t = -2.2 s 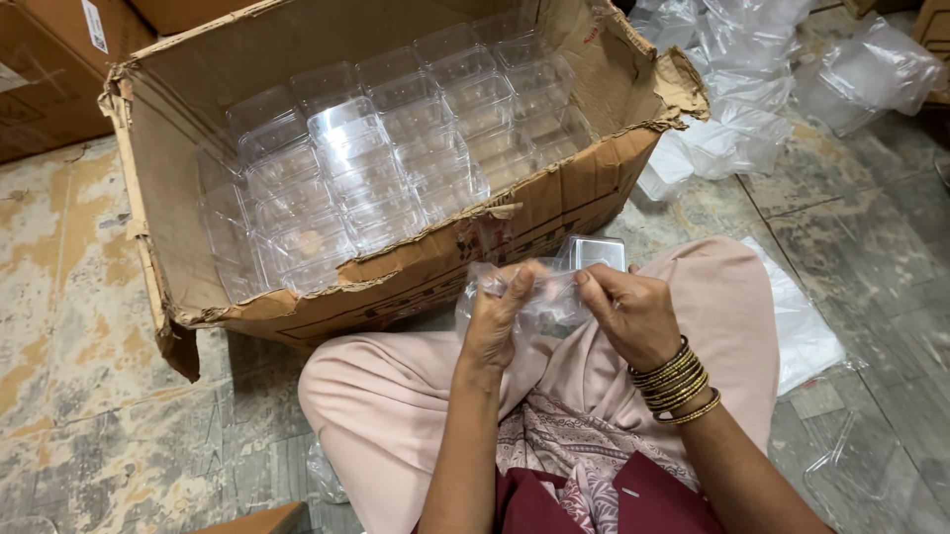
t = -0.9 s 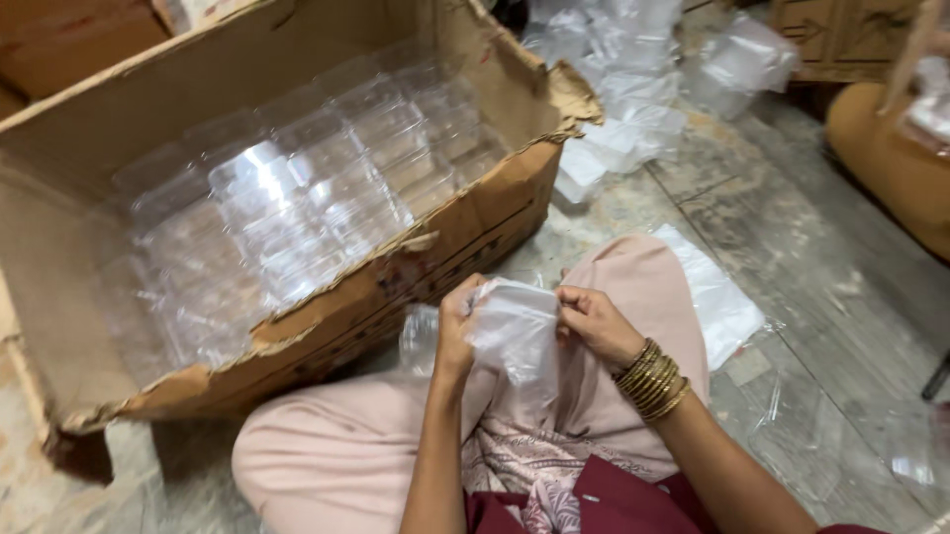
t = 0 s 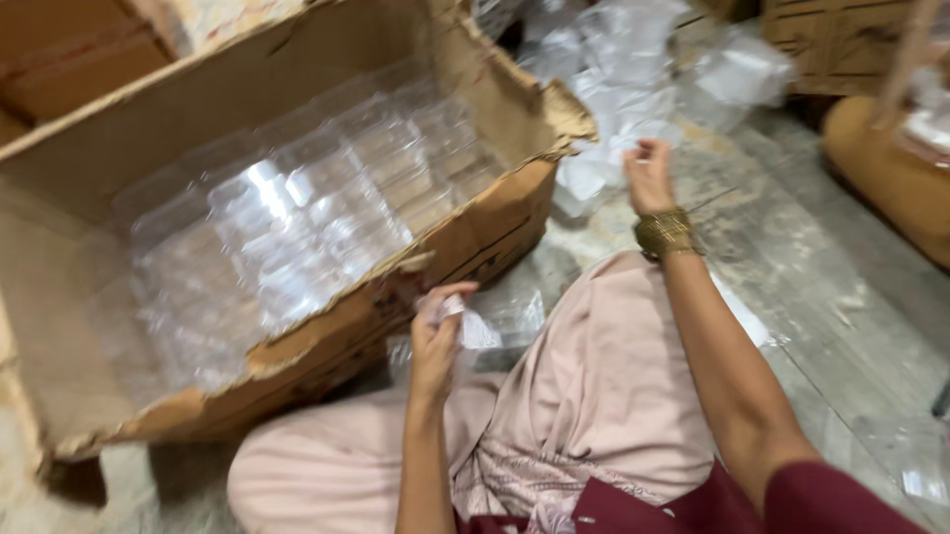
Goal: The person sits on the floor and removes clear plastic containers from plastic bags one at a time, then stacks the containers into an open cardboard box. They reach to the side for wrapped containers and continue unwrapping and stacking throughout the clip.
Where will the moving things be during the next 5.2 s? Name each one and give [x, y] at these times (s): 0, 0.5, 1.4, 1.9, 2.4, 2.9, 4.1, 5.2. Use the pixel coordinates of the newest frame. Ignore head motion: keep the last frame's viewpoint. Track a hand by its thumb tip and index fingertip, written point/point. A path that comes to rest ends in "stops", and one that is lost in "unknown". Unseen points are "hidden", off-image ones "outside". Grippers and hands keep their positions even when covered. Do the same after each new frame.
bunch of clear plastic bags: [453, 322] [456, 321] [463, 327] [467, 328] [431, 331] [424, 331] [440, 324] [426, 323]
clear plastic container: [508, 316] [508, 316] [508, 316] [508, 316] [501, 319] [485, 326] [488, 325] [627, 250]
thin clear plastic bag: hidden hidden [495, 339] [494, 342] [462, 328] [466, 337] [487, 340] [634, 252]
left hand: [461, 312]/[470, 290] [481, 302]/[479, 291] [482, 305]/[481, 310] [485, 309]/[485, 314] [439, 306]/[433, 327] [449, 310]/[443, 326] [461, 307]/[461, 306] [440, 315]/[454, 329]
right hand: [613, 150]/[633, 131] [504, 314]/[502, 320] [506, 309]/[502, 317] [505, 311]/[503, 314] [522, 344]/[506, 283] [486, 317]/[471, 271] [526, 313]/[504, 292] [690, 237]/[691, 251]

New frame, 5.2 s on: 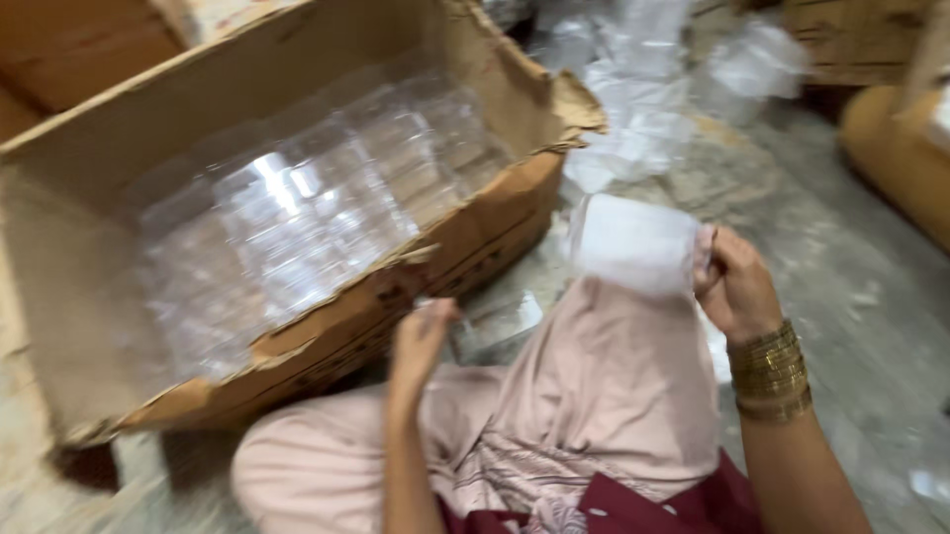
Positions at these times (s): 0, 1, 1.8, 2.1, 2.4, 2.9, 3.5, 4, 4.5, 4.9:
large torn cardboard box: [289, 223] [270, 232] [280, 233] stops
bunch of clear plastic bags: [430, 316] [398, 371] [398, 403] [399, 404] [395, 402] [391, 397] [386, 386] [394, 385] [413, 382] [410, 379]
clear plastic container: hidden [423, 193] [403, 242] [377, 185] [368, 198] [362, 199] [505, 305] stops
clear plastic container: hidden hidden [409, 238] [409, 238] [409, 238] [409, 238] [409, 238] [409, 238] [442, 246] [452, 247]
left hand: [444, 308]/[458, 322] [450, 356]/[441, 358] [450, 375]/[440, 357] [447, 373]/[440, 364] [441, 371]/[437, 375] [441, 369]/[437, 364] [453, 378]/[448, 364] [453, 367]/[446, 354] stops
right hand: [701, 232]/[701, 246] [529, 34]/[533, 30] [435, 256]/[409, 210] [422, 198]/[402, 158] [409, 210]/[379, 155] [403, 214]/[364, 151] [551, 324]/[510, 264] [483, 222]/[457, 202] [517, 250]/[483, 243] [504, 259]/[473, 241]

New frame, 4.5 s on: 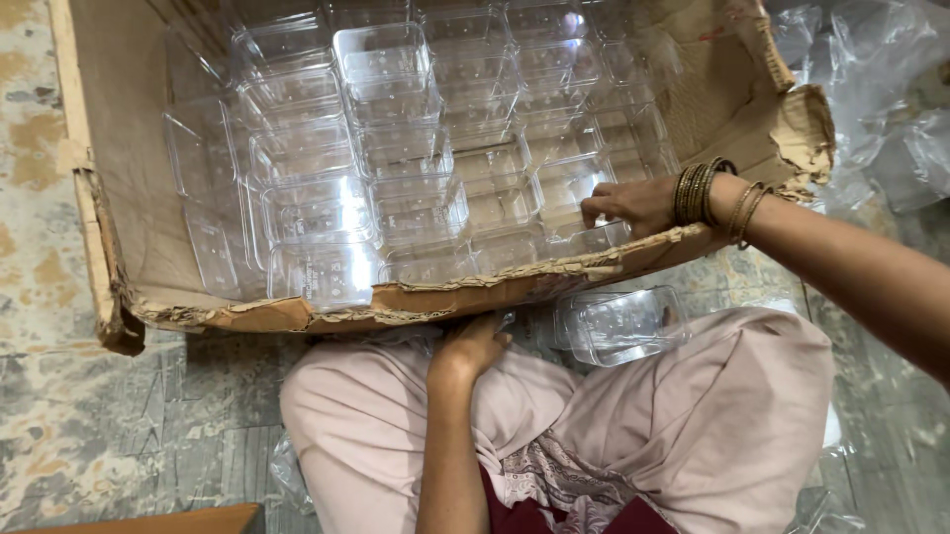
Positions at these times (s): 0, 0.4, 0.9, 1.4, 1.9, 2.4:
bunch of clear plastic bags: [453, 329] [447, 322] [513, 298] [604, 329] [639, 349] [646, 377]
clear plastic container: [582, 225] [585, 228] [717, 298] [777, 352] [736, 303] [736, 303]
left hand: [508, 337]/[500, 312] [501, 332]/[493, 308] [528, 308]/[551, 311] [634, 312]/[670, 291] [672, 347]/[647, 348] [682, 355]/[642, 355]
right hand: [623, 246]/[588, 221] [608, 251]/[578, 215] [720, 328]/[698, 238] [680, 369]/[712, 305] [695, 361]/[692, 359] [676, 366]/[664, 364]

